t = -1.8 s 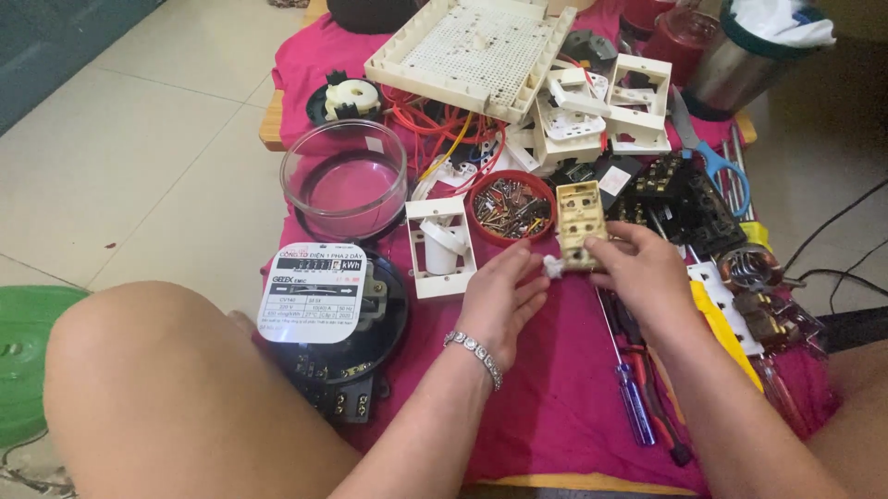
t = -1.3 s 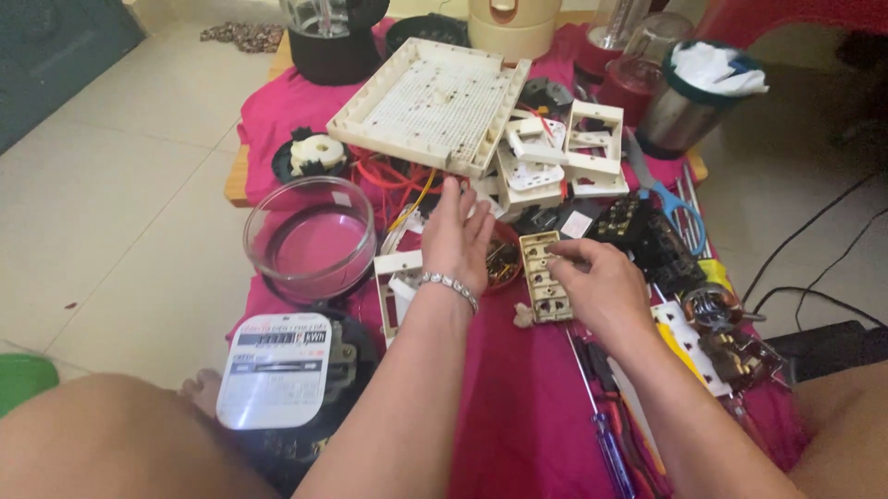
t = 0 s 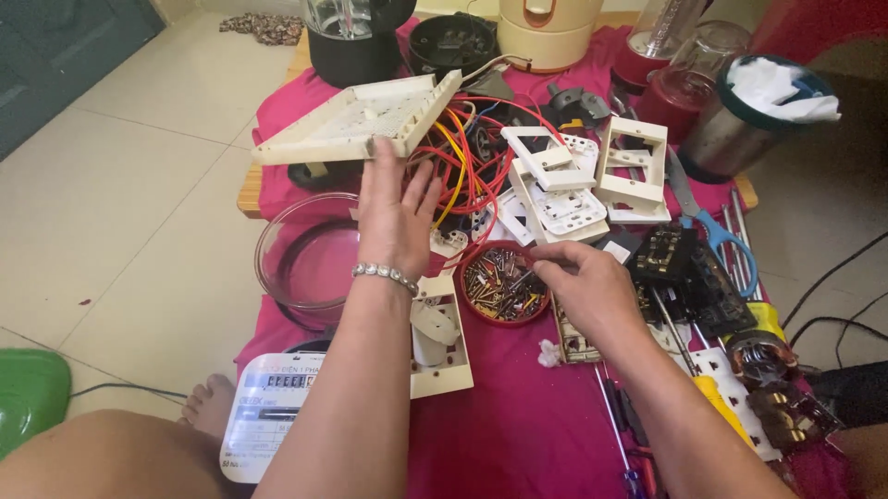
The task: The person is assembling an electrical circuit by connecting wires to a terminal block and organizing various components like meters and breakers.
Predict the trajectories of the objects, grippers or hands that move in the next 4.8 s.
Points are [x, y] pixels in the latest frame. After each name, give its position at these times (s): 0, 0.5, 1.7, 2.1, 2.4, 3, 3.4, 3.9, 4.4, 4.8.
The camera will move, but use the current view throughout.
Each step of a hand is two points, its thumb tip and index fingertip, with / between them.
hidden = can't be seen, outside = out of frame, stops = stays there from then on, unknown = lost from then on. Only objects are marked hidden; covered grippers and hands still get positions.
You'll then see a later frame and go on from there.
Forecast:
large cream perforated plastic panel: [361, 119] [335, 128] stops
long red wire: [469, 159] [469, 159] [436, 139] [465, 173] [500, 176] [493, 194] [481, 200] [563, 232] [537, 240] [529, 234]
yellow wire: [455, 166] [455, 166] [422, 121] [444, 145] [411, 134] [403, 252] stops
left hand: [380, 122]/[372, 153] [498, 195]/[498, 176] [472, 167]/[477, 150] [476, 194]/[470, 182] [446, 176]/[418, 148] [472, 207]/[466, 202] [506, 242]/[501, 266] [450, 261]/[435, 233] [472, 282]/[480, 255] [474, 296]/[484, 265]
right hand: [540, 272]/[534, 257] [532, 263]/[525, 250] [524, 214]/[522, 218] [553, 185]/[536, 190] [657, 188]/[629, 190] [618, 216]/[637, 202] [552, 203]/[534, 198] [801, 183]/[759, 218] [601, 253]/[622, 238] [552, 223]/[570, 224]

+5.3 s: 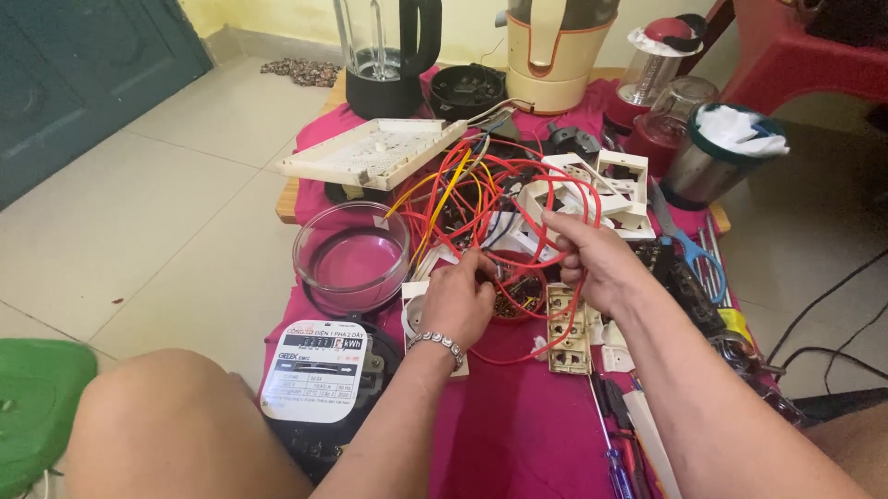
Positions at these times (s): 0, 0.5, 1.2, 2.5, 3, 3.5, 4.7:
long red wire: [534, 229] [555, 221] [489, 260] [506, 247] [530, 230] [535, 240] [535, 211]
left hand: [488, 287]/[493, 277] [482, 266]/[483, 252] [496, 221]/[489, 210] [417, 223]/[433, 211] [389, 232]/[396, 213] [502, 193]/[502, 160] [529, 265]/[522, 222]
right hand: [544, 216]/[554, 221] [622, 192]/[615, 210] [518, 303]/[509, 296] [604, 178]/[591, 176] [765, 230]/[732, 227] [627, 258]/[624, 253] [528, 205]/[532, 196]

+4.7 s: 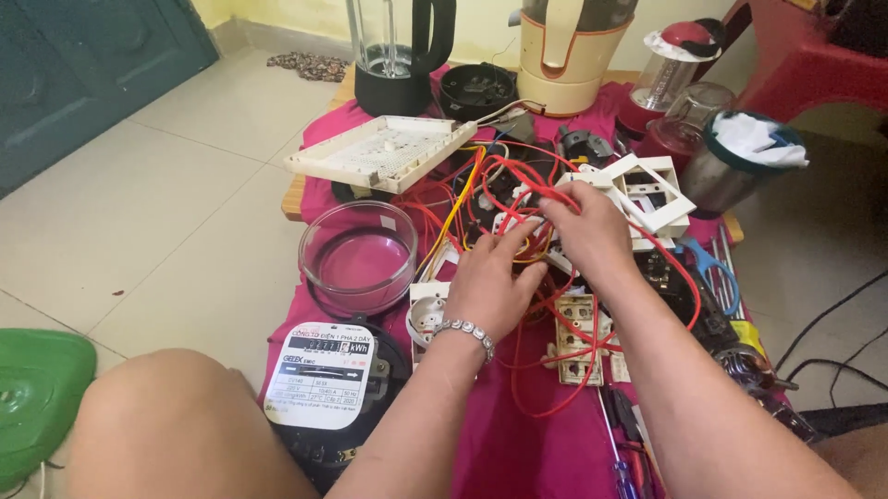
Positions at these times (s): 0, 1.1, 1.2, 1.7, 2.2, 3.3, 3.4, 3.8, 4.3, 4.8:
long red wire: [548, 215] [544, 172] [549, 172] [598, 198] [614, 192] [705, 167] [719, 161] [739, 167] [726, 201] [653, 247]
yellow wire: [465, 194] [465, 194] [465, 194] [465, 194] [465, 194] [460, 230] [459, 230] [503, 207] stops
short black cable: [621, 229] [621, 229] [621, 229] [621, 229] [621, 229] [621, 229] [621, 229] [621, 229] [621, 229] [582, 246]
left hand: [541, 270]/[535, 226] [523, 222]/[440, 167] [526, 227]/[482, 191] [423, 222]/[433, 218] [540, 249]/[465, 202] [426, 234]/[427, 234] [430, 243]/[414, 224] [506, 299]/[471, 243] [470, 282]/[480, 248] [535, 263]/[531, 249]
right hand: [541, 209]/[545, 199] [581, 140]/[577, 133] [591, 134]/[592, 128] [701, 182]/[689, 175] [701, 176]/[695, 168] [759, 187]/[776, 188] [763, 197]/[780, 196] [779, 193]/[792, 201] [752, 163]/[758, 148] [656, 164]/[658, 165]

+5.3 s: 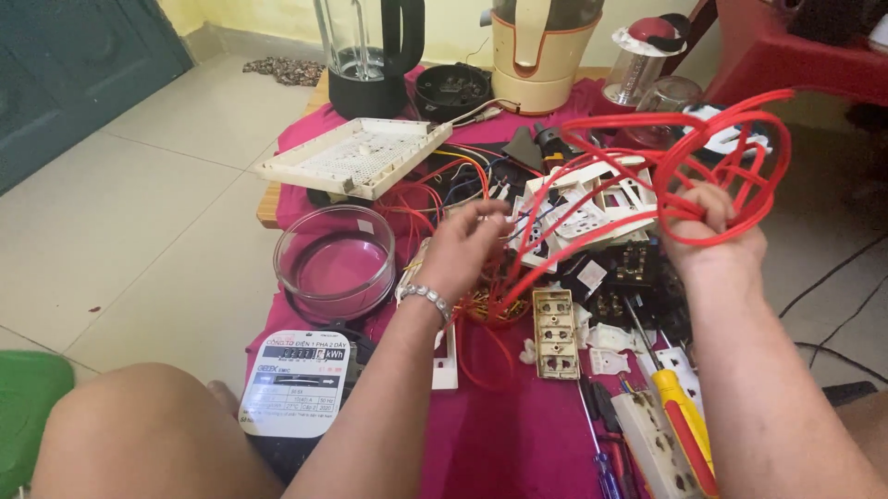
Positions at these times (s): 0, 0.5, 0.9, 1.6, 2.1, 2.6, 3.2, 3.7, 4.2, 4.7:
long red wire: [687, 180] [729, 167] [730, 177] [756, 169] [747, 174] [740, 188] [729, 205] [707, 233] [671, 247] [691, 245]
short black cable: [530, 253] [496, 270] [506, 262] [521, 250] [542, 277] [520, 249] hidden hidden hidden hidden
left hand: [497, 220]/[507, 208] [523, 275]/[511, 311] [455, 220]/[469, 244] [518, 272]/[496, 259] [578, 323]/[553, 266] [529, 281]/[529, 288] [530, 268]/[538, 238] [507, 231]/[502, 233] [507, 213]/[496, 212] [471, 200]/[444, 198]
right hand: [723, 201]/[739, 207] [774, 194]/[785, 203] [780, 204]/[790, 212] [806, 198]/[808, 215] [773, 202]/[778, 183] [775, 214]/[792, 226] [778, 230]/[781, 238] [738, 237]/[757, 222] [725, 234]/[718, 206] [728, 236]/[747, 231]

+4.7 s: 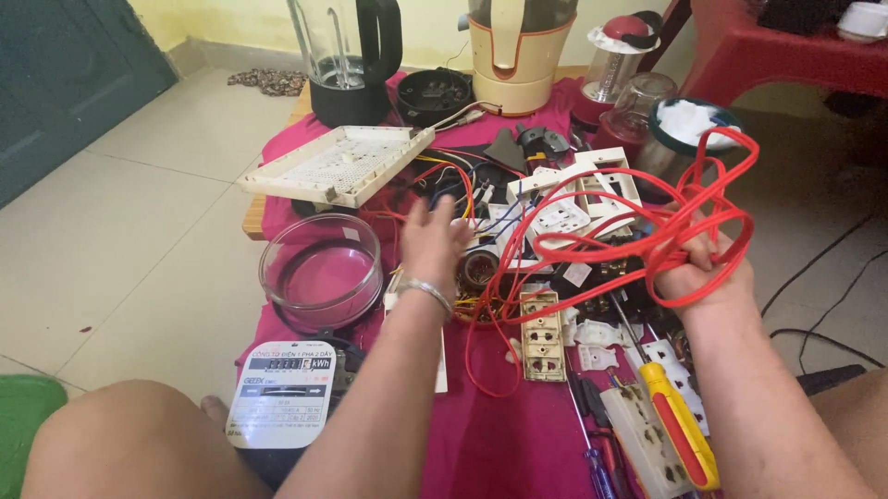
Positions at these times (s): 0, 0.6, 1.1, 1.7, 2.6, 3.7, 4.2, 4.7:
long red wire: [666, 236] [722, 177] [676, 263] [660, 299] [663, 292] [474, 337] [519, 344] [499, 349]
left hand: [447, 202]/[422, 201] [550, 259]/[565, 291] [559, 300]/[553, 287] [389, 258]/[451, 259] [363, 274]/[428, 269] [336, 250]/[372, 244] [237, 272]/[277, 240] [334, 262]/[354, 272]
right hand: [701, 225]/[718, 219] [782, 190]/[788, 215] [852, 227]/[834, 220] [856, 283]/[823, 275] [818, 286]/[805, 272] [636, 316]/[625, 306] [782, 307]/[786, 283] [633, 302]/[691, 264]

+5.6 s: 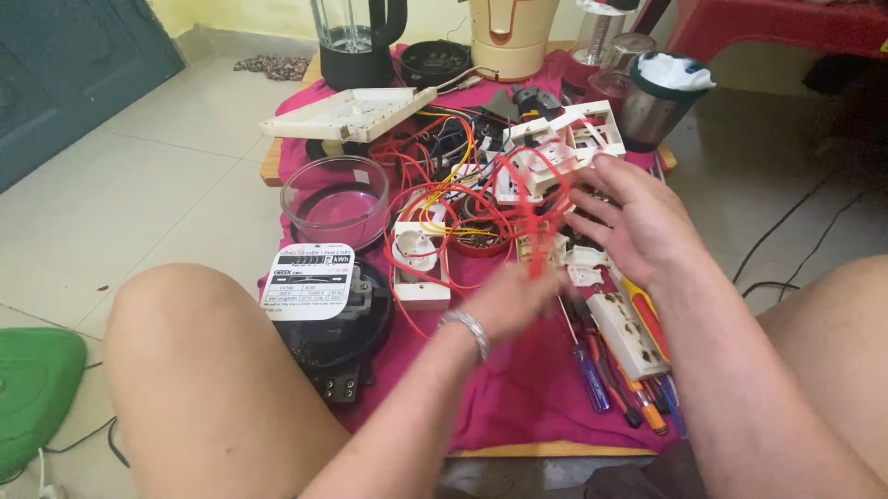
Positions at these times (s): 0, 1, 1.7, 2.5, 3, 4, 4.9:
cream terminal socket block: [538, 254] [538, 254] [541, 268] [549, 272] stops
long red wire: [506, 215] [443, 175] [482, 219] [485, 212] [481, 224] [484, 220] [477, 227]
left hand: [572, 278]/[564, 303] [359, 59]/[385, 36] [442, 159]/[467, 150] [494, 271]/[496, 258] [495, 298]/[498, 283] [536, 340]/[533, 321] [522, 316]/[529, 299]
right hand: [598, 158]/[598, 157] [581, 179]/[568, 178] [537, 247]/[551, 216] [615, 299]/[602, 290] [573, 292]/[553, 281] [579, 280]/[570, 290] [607, 384]/[624, 404]

